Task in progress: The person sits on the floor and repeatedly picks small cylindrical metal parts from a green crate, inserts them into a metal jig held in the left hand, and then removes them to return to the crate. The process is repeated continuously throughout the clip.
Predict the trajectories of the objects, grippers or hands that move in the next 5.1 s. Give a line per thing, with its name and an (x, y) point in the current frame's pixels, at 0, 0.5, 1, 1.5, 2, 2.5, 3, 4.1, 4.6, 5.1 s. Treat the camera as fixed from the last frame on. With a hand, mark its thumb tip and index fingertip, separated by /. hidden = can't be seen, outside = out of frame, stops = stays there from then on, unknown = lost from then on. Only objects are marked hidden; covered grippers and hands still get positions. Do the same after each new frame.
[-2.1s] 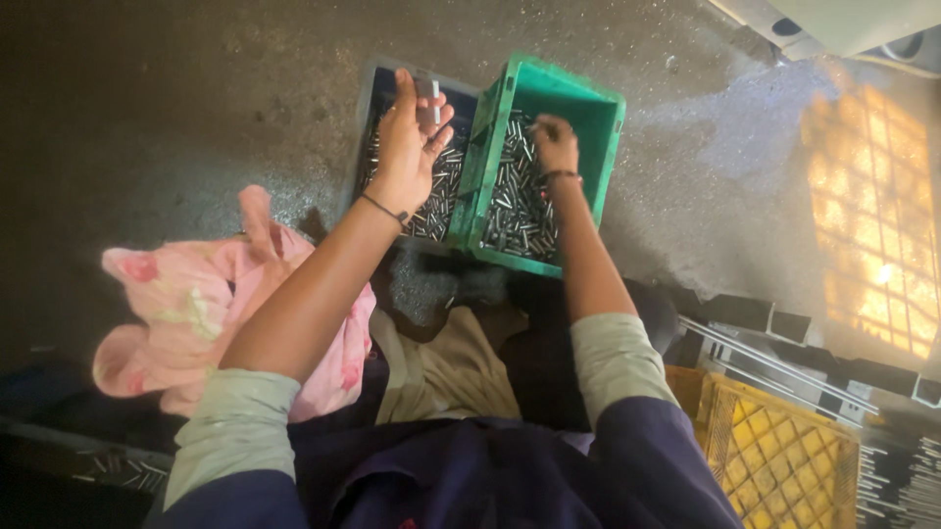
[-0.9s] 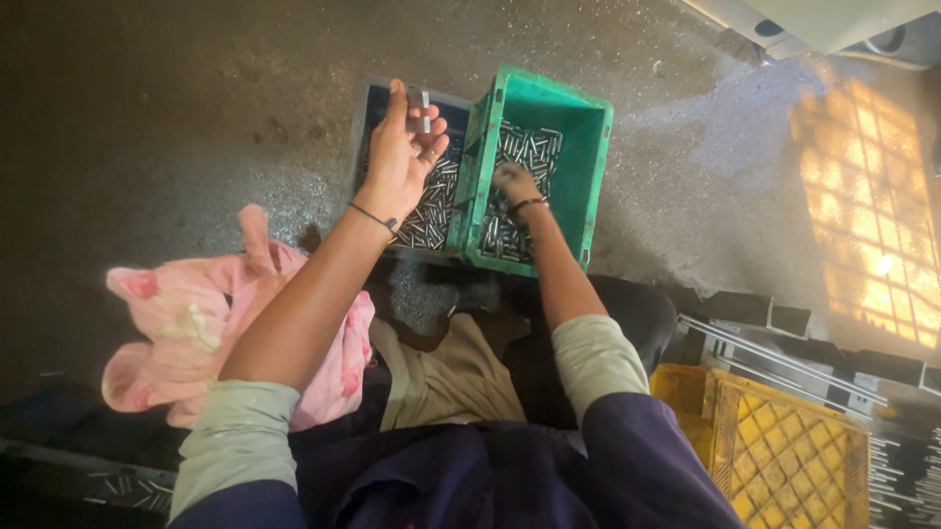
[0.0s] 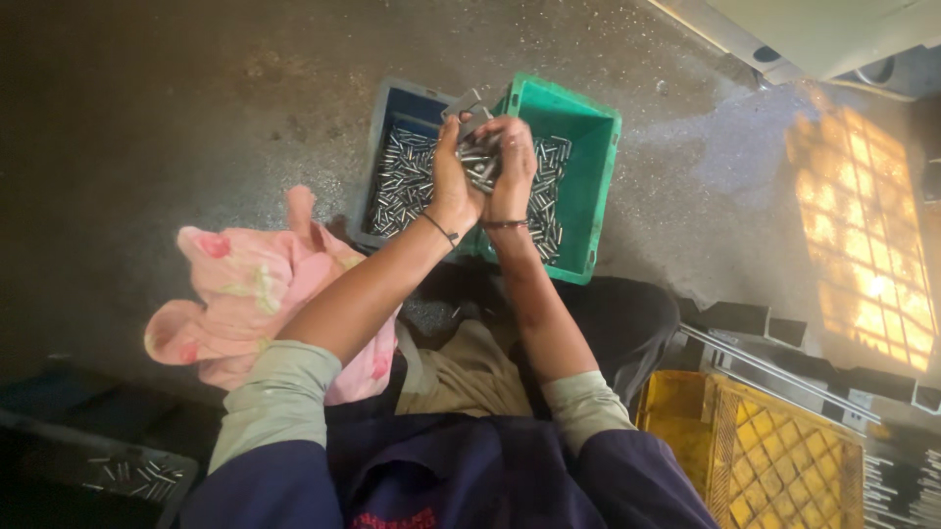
slotted metal gauge block: (468, 112) (474, 122) (482, 133) (490, 135) (483, 133) (488, 137) (478, 129) (484, 137) (441, 115) (443, 120)
handful of small metal pins: (479, 165) (469, 178) (473, 176) (476, 176) (470, 175) (473, 174) (468, 174) (469, 177) (450, 160) (452, 162)
left hand: (451, 122)/(466, 122) (459, 134)/(474, 145) (462, 115)/(491, 144) (469, 115)/(497, 133) (463, 115)/(487, 136) (468, 113)/(492, 132) (454, 110)/(478, 133) (463, 112)/(491, 132) (416, 103)/(442, 120) (423, 108)/(450, 124)
right hand: (513, 132)/(490, 133) (458, 135)/(455, 125) (535, 120)/(513, 125) (507, 138)/(501, 133) (491, 165)/(494, 146) (509, 147)/(504, 138) (494, 157)/(489, 148) (527, 125)/(502, 136) (493, 145)/(494, 129) (497, 136)/(487, 142)

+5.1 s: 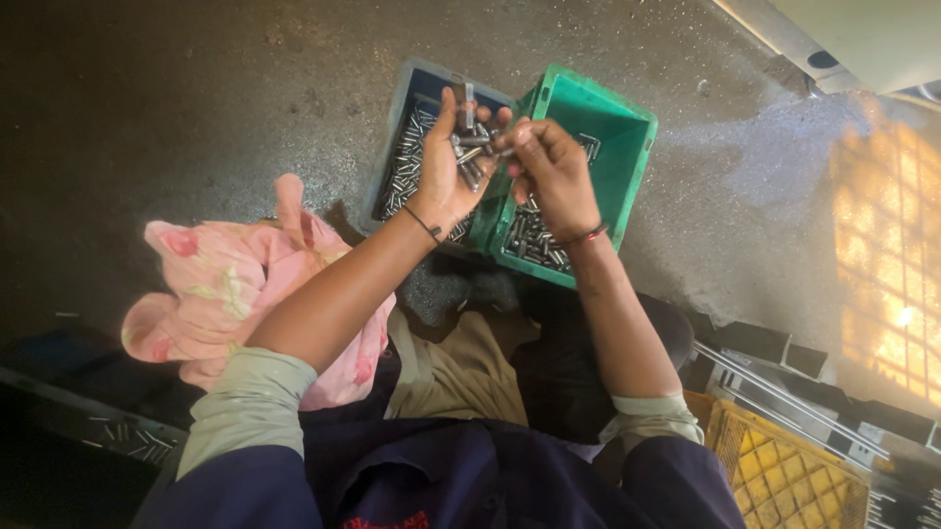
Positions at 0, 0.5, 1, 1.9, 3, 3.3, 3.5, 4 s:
slotted metal gauge block: (465, 107) (484, 123) (495, 131) (439, 123) (472, 143) (473, 144) (468, 137) (462, 132)
handful of small metal pins: (470, 154) (484, 166) (487, 178) (451, 159) (475, 176) (472, 178) (470, 171) (464, 171)
left hand: (443, 92)/(471, 113) (464, 101)/(490, 127) (476, 108)/(507, 134) (407, 112)/(447, 129) (447, 122)/(488, 143) (449, 121)/(487, 141) (442, 117)/(482, 136) (437, 111)/(469, 132)
right hand: (521, 131)/(510, 136) (535, 132)/(517, 123) (517, 139)/(511, 134) (461, 188)/(465, 175) (503, 148)/(501, 137) (499, 151)/(491, 141) (525, 134)/(502, 138) (475, 185)/(487, 173)

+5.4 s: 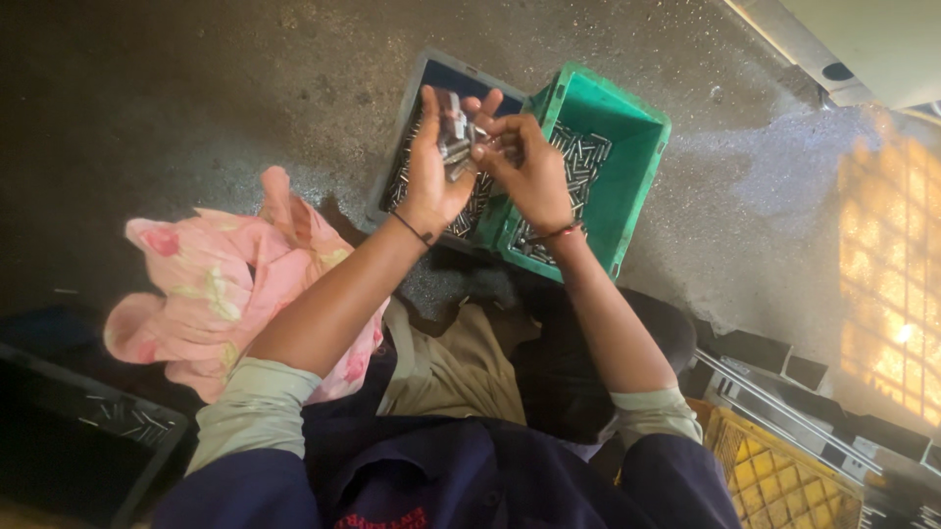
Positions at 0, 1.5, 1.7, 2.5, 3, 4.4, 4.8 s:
slotted metal gauge block: (450, 115) (472, 132) (472, 129) (480, 133) stops
handful of small metal pins: (457, 154) (472, 173) stops
left hand: (421, 92)/(467, 111) (444, 101)/(496, 119) (447, 104)/(496, 121) (455, 109)/(503, 121) (449, 109)/(500, 120) (457, 107)/(501, 126) (456, 106)/(507, 119)
right hand: (481, 153)/(496, 130) (494, 149)/(496, 133) (510, 141)/(510, 129) (514, 138)/(517, 127) (505, 148)/(503, 134) (521, 136)/(503, 124) (502, 143)/(493, 129)

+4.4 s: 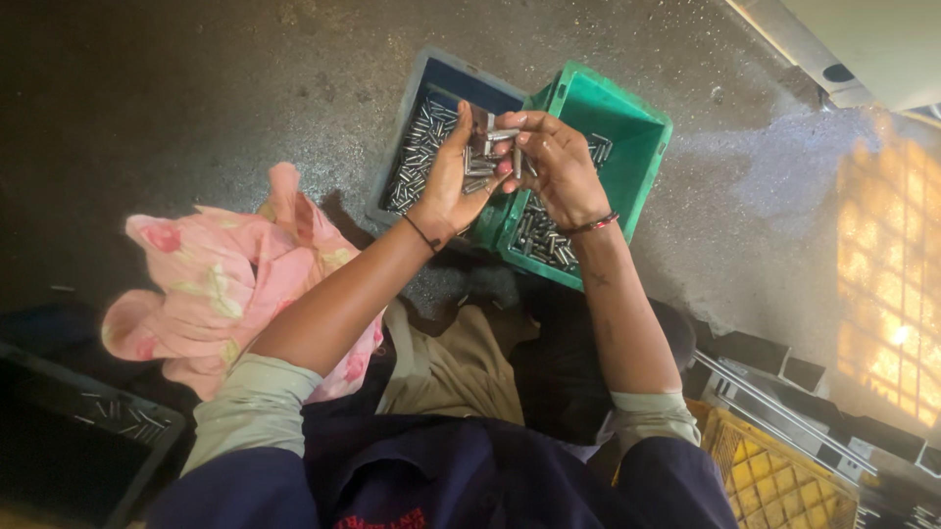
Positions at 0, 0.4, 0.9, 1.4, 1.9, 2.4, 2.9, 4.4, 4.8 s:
slotted metal gauge block: (482, 132) (482, 135) (478, 130) (467, 120) (490, 133) (490, 139) (488, 137) (457, 112) (481, 129)
handful of small metal pins: (479, 172) (479, 176) (475, 172) (468, 164) (478, 173) (478, 177) (478, 173) (461, 150) (476, 160)
left hand: (460, 106)/(504, 126) (459, 105)/(510, 118) (455, 100)/(510, 115) (443, 97)/(502, 106) (472, 102)/(520, 116) (476, 107)/(511, 121) (468, 101)/(499, 119) (432, 86)/(476, 108) (459, 89)/(504, 113)
right hand: (524, 136)/(506, 123) (505, 142)/(496, 129) (504, 148)/(511, 140) (496, 165)/(499, 145) (505, 153)/(506, 145) (505, 150)/(502, 142) (507, 137)/(493, 143) (459, 202)/(464, 167) (506, 140)/(505, 128)

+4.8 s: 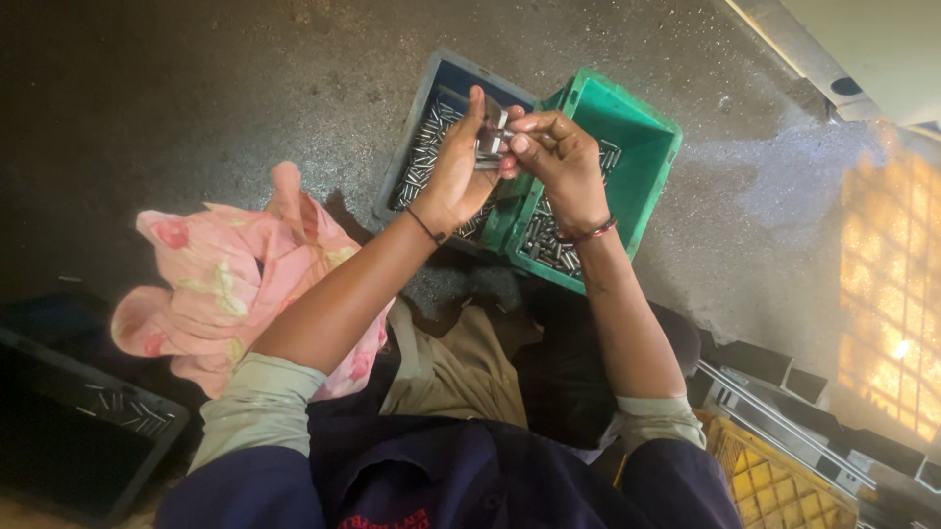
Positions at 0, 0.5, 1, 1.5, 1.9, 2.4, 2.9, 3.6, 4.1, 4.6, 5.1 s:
slotted metal gauge block: (493, 129) (485, 124) (473, 116) (495, 135) (486, 125) (493, 131) (483, 121) (496, 134) (489, 127) (494, 130) (472, 112)
left hand: (472, 89)/(516, 114) (461, 95)/(505, 117) (452, 93)/(500, 113) (473, 100)/(520, 119) (464, 99)/(510, 117) (471, 98)/(519, 122) (458, 90)/(510, 108) (471, 100)/(520, 114) (464, 93)/(515, 110) (468, 97)/(518, 115) (444, 85)/(490, 97)
right hand: (517, 140)/(516, 128) (555, 128)/(526, 142) (493, 169)/(498, 161) (519, 134)/(510, 127) (492, 162)/(494, 152) (518, 142)/(513, 128) (565, 122)/(533, 145) (532, 128)/(526, 130) (533, 130)/(511, 131) (519, 143)/(513, 133) (531, 133)/(513, 138)

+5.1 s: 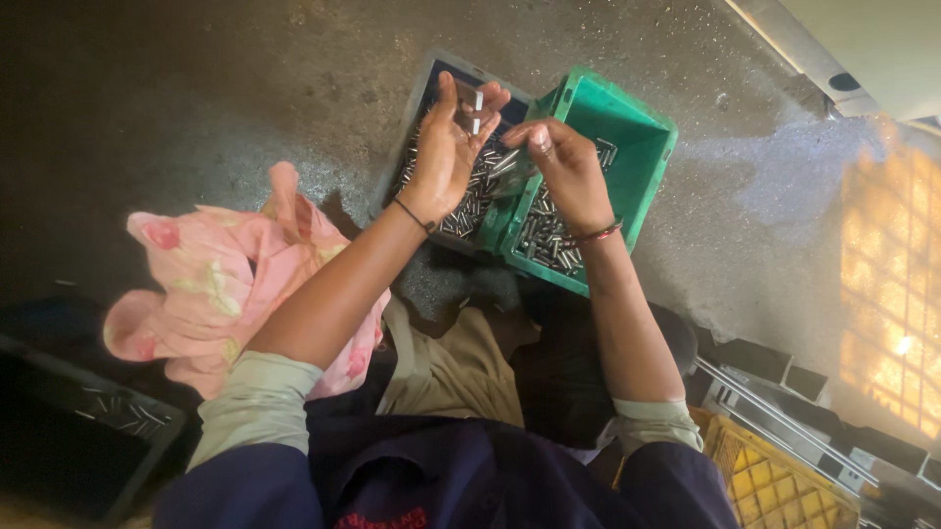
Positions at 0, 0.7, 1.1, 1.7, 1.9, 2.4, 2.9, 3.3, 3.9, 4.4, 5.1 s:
slotted metal gauge block: (469, 109) (514, 146) (496, 134) (492, 133) (452, 101) (501, 121) (500, 120) (504, 130) (497, 136) (486, 118) (493, 121)
handful of small metal pins: hidden hidden hidden hidden hidden hidden hidden hidden hidden (534, 211) (586, 169)
left hand: (440, 82)/(487, 94) (502, 104)/(537, 136) (474, 100)/(495, 133) (470, 96)/(495, 128) (425, 79)/(449, 105) (477, 95)/(492, 124) (477, 95)/(492, 124) (484, 105)/(499, 132) (478, 111)/(491, 138) (463, 94)/(480, 119) (468, 98)/(485, 124)
right hand: (528, 129)/(510, 134) (530, 134)/(534, 117) (540, 128)/(529, 128) (520, 141)/(511, 134) (545, 132)/(545, 114) (541, 151)/(565, 123) (524, 158)/(547, 133) (517, 195)/(520, 188) (510, 231)/(513, 200) (519, 222)/(515, 210) (611, 144)/(598, 147)

